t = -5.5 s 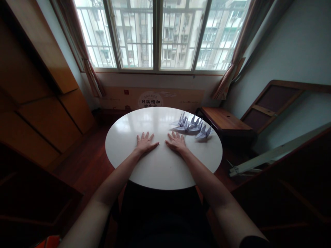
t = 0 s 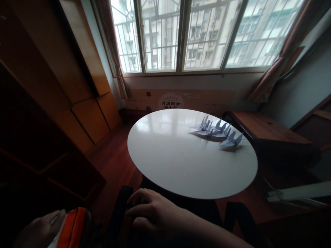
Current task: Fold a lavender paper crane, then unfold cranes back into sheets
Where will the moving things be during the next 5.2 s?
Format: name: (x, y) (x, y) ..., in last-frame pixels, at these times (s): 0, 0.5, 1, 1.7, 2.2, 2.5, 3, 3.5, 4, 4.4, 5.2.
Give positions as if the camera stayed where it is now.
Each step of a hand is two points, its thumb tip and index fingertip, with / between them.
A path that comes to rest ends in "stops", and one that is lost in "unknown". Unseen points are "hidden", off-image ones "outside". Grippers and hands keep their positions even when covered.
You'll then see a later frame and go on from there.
lavender paper crane: (205, 132) (205, 132) (205, 132) (205, 129) (186, 135) stops
right hand: (132, 229)/(123, 220) (139, 227)/(131, 214) (174, 161)/(171, 160) (208, 133)/(210, 128) (192, 133)/(188, 138) (184, 137)/(188, 133) (186, 137)/(190, 136) (183, 138)/(184, 139) (182, 139)/(184, 138) (183, 138)/(184, 138) (184, 138)/(187, 135)

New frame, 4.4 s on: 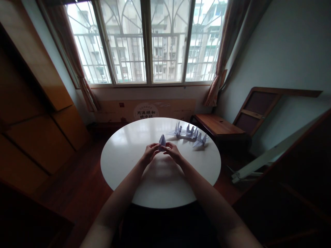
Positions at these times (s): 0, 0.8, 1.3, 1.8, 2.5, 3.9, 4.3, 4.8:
lavender paper crane: (162, 142) (162, 144) (160, 146) (160, 144) (162, 152) (162, 150) (163, 147) (161, 146)
right hand: (161, 147)/(162, 146) (163, 146)/(165, 143) (161, 148)/(163, 146) (166, 144)/(166, 143) (168, 141)/(168, 145) (163, 146)/(162, 147) stops

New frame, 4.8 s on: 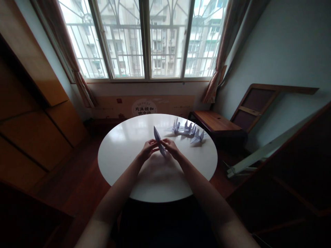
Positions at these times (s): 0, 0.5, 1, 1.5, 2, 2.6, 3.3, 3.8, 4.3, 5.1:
lavender paper crane: (159, 142) (160, 143) (158, 143) (160, 142) (153, 138) (150, 137) (149, 137) (150, 139) (159, 146) (160, 142)
left hand: (159, 142)/(158, 143) (160, 142)/(159, 144) (160, 141)/(157, 142) (163, 144)/(159, 143) (157, 140)/(151, 138) (153, 135)/(152, 138) (151, 135)/(150, 136) (151, 136)/(152, 138) (159, 142)/(160, 143) (158, 139)/(156, 140)
right hand: (159, 141)/(161, 143) (160, 141)/(162, 143) (158, 145)/(161, 146) (160, 142)/(162, 143) (158, 144)/(159, 142) (161, 141)/(159, 141) (162, 140)/(166, 137) (162, 141)/(164, 141) (160, 142)/(160, 140) (165, 140)/(163, 138)

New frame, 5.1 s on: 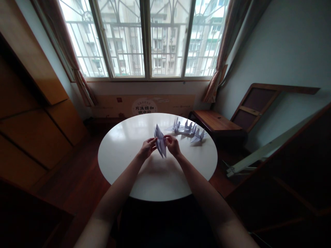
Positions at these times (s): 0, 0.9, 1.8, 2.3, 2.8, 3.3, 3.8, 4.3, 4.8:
lavender paper crane: (160, 141) (163, 141) (163, 141) (164, 140) (161, 137) (158, 134) (159, 137) stops
left hand: (158, 138)/(156, 139) (160, 140)/(154, 143) (158, 137)/(160, 139) (156, 137)/(156, 138) (158, 140)/(158, 137) (156, 137)/(153, 133) (154, 138)/(151, 134) stops
right hand: (165, 139)/(163, 137) (170, 137)/(170, 137) (173, 134)/(172, 135) (173, 136)/(174, 134) (168, 136)/(169, 136) (162, 139)/(165, 139) (165, 136)/(166, 138) (161, 142)/(162, 136) (164, 139)/(167, 140)

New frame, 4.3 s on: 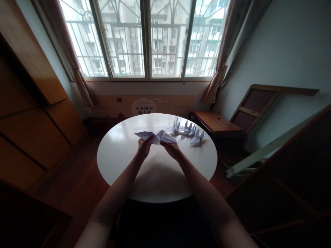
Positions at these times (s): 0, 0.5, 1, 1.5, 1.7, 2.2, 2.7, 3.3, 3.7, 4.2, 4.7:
lavender paper crane: (156, 138) (156, 138) (157, 139) (157, 140) (157, 140) (158, 147) (160, 147) (161, 147) (160, 146) (154, 137) (159, 138)
left hand: (154, 136)/(151, 134) (152, 137)/(149, 134) (153, 137)/(150, 135) (150, 135)/(150, 133) (149, 135)/(150, 132) (151, 140)/(150, 138) (154, 138)/(153, 136) (155, 140)/(155, 137) (153, 139)/(154, 137) (149, 134)/(147, 133) (144, 133)/(148, 132)
right hand: (161, 143)/(162, 137) (163, 140)/(167, 141) (163, 140)/(163, 138) (165, 138)/(163, 136) (164, 139)/(163, 135) (171, 134)/(164, 139) (166, 141)/(165, 139) (168, 141)/(164, 139) (169, 141)/(167, 137) (168, 136)/(168, 134) (170, 138)/(172, 134)

